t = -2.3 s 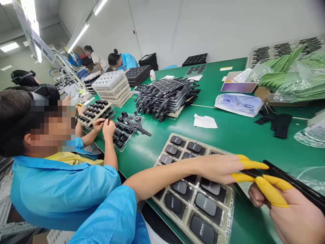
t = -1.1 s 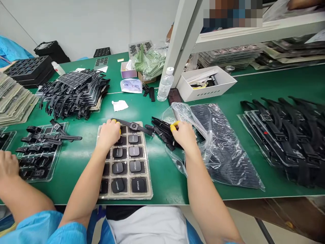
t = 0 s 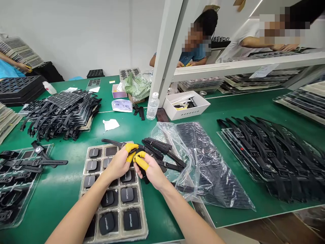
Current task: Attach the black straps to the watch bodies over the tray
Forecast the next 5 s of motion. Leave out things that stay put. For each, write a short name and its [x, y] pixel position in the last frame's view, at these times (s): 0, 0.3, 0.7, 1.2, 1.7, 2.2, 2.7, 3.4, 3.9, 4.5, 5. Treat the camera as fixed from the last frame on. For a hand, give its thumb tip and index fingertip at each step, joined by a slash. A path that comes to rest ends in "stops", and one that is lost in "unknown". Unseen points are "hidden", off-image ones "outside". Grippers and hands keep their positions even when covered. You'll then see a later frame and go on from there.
black watch body: [134, 153] [134, 154] [135, 155] [136, 152] [136, 155] [138, 156] [137, 157] [110, 141] [136, 158] [137, 158] [124, 147]
pair of black straps: [143, 170] [145, 167] [145, 167] [145, 166] [139, 169] [141, 168] [141, 168] [127, 158] [132, 177] [139, 169] [138, 152]
left hand: [130, 155]/[138, 147] [127, 159]/[141, 150] [128, 158]/[140, 149] [129, 156]/[139, 148] [129, 160]/[141, 151] [135, 160]/[142, 153] [134, 164]/[139, 160] [118, 139]/[115, 137] [132, 160]/[142, 151] [137, 164]/[141, 154] [120, 150]/[128, 141]
right hand: [135, 157]/[136, 162] [135, 156]/[136, 162] [137, 155]/[137, 160] [137, 154]/[138, 159] [137, 154]/[138, 161] [138, 152]/[142, 155] [137, 153]/[140, 155] [137, 155]/[140, 160] [136, 161]/[141, 167] [135, 159]/[141, 164] [137, 157]/[137, 157]

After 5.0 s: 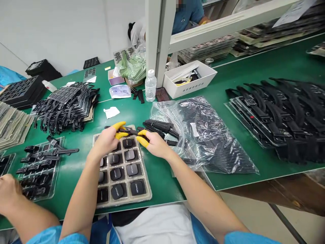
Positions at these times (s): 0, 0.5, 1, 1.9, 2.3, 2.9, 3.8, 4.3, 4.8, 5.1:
black watch body: [123, 131] [113, 136] stops
pair of black straps: [134, 133] [126, 138] [99, 135] stops
black watch body: hidden hidden [99, 139] [131, 140] [131, 141] [133, 143] stops
pair of black straps: hidden hidden [158, 126] [142, 151] [141, 150] [142, 152] [141, 153] [141, 148] stops
left hand: [121, 134]/[127, 126] [104, 135]/[109, 136] [100, 137]/[99, 136] [129, 147]/[138, 136] [128, 144]/[137, 134] [131, 145]/[137, 137] [131, 146]/[139, 136] [133, 145]/[139, 135] [133, 149]/[138, 139] [131, 146]/[139, 137]
right hand: [137, 139]/[137, 139] [149, 133]/[152, 130] [160, 123]/[160, 125] [131, 145]/[135, 148] [132, 143]/[136, 146] [133, 143]/[138, 146] [131, 147]/[135, 148] [134, 142]/[139, 144] stops

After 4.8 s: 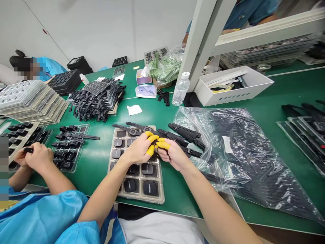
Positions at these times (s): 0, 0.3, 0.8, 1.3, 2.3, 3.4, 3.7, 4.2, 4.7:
black watch body: [155, 142] [156, 141] [156, 141] [149, 134] hidden [133, 133] stops
pair of black straps: [162, 149] [162, 148] [163, 148] [141, 132] [120, 127] stops
black watch body: hidden hidden hidden hidden [138, 140] [155, 137] [153, 134] [156, 137] [157, 140]
pair of black straps: hidden hidden hidden hidden [173, 139] [160, 145] [162, 149] [165, 149] [166, 152]
left hand: [152, 147]/[160, 139] [152, 144]/[162, 137] [152, 145]/[158, 137] [139, 137]/[146, 128] [139, 138]/[138, 138] [155, 141]/[156, 132] [153, 139]/[157, 129] [151, 141]/[161, 133] [154, 143]/[160, 136]
right hand: [155, 143]/[160, 146] [156, 142]/[160, 144] [156, 143]/[159, 144] [154, 142]/[154, 144] [176, 144]/[176, 141] [161, 142]/[161, 144] [155, 144]/[157, 143] [158, 141]/[161, 144] [158, 139]/[164, 146]

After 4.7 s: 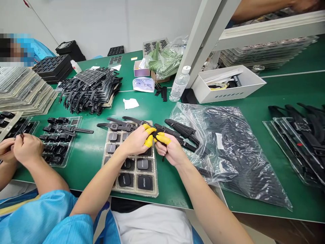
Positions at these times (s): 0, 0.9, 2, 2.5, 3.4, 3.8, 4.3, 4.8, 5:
black watch body: [154, 135] [152, 136] [152, 134] [154, 134] [124, 118] [151, 136] [154, 133] [155, 138] [154, 138]
pair of black straps: [162, 148] [161, 148] [161, 147] [161, 145] [143, 133] [158, 147] [160, 142] [160, 144] [160, 144]
left hand: [150, 138]/[157, 131] [149, 139]/[156, 134] [148, 138]/[157, 131] [149, 137]/[157, 131] [128, 114]/[127, 117] [150, 135]/[157, 128] [150, 137]/[159, 127] [150, 138]/[158, 131] [149, 140]/[157, 132]
right hand: [156, 134]/[160, 141] [154, 135]/[157, 142] [155, 134]/[159, 141] [156, 134]/[160, 143] [150, 139]/[152, 144] [152, 137]/[153, 140] [155, 135]/[159, 139] [154, 136]/[158, 139] [154, 137]/[158, 139]

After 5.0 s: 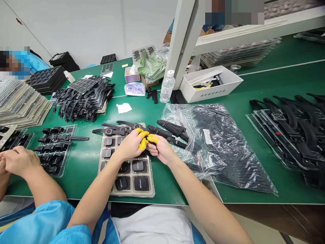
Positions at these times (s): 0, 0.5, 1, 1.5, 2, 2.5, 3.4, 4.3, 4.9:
black watch body: [146, 140] [144, 128] [138, 139] [139, 138] [139, 138] hidden hidden hidden hidden
pair of black straps: [152, 145] [154, 132] [148, 140] [152, 142] [152, 142] hidden hidden hidden hidden
black watch body: hidden hidden hidden [121, 139] [127, 129] [141, 138] [138, 137] [142, 137] [141, 139]
pair of black straps: hidden hidden [170, 125] [168, 125] [177, 124] [152, 151] [151, 148] [151, 149] [149, 146]
left hand: [143, 142]/[150, 134] [133, 131]/[138, 120] [126, 134]/[129, 135] [122, 142]/[121, 141] [130, 130]/[129, 128] [137, 140]/[147, 133] [142, 141]/[143, 132] [138, 140]/[148, 133] [141, 140]/[147, 133]
right hand: [147, 139]/[151, 141] [146, 135]/[146, 135] [153, 140]/[152, 140] [174, 131]/[175, 129] [168, 122]/[169, 124] [143, 139]/[145, 144] [145, 136]/[146, 142] [143, 140]/[146, 142] [144, 140]/[147, 141]

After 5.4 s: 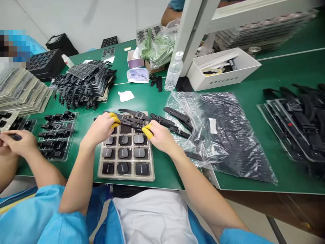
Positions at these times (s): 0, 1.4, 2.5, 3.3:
pair of black straps: [138, 125] [151, 131] hidden hidden
black watch body: hidden [134, 122] [141, 132] [108, 120]
pair of black straps: hidden [165, 127] [149, 138] [136, 133]
left hand: [115, 125]/[120, 123] [135, 124]/[135, 118] [141, 134]/[147, 127] [113, 114]/[112, 116]
right hand: [143, 130]/[142, 132] [159, 118]/[159, 122] [141, 129]/[147, 136] [147, 135]/[152, 144]

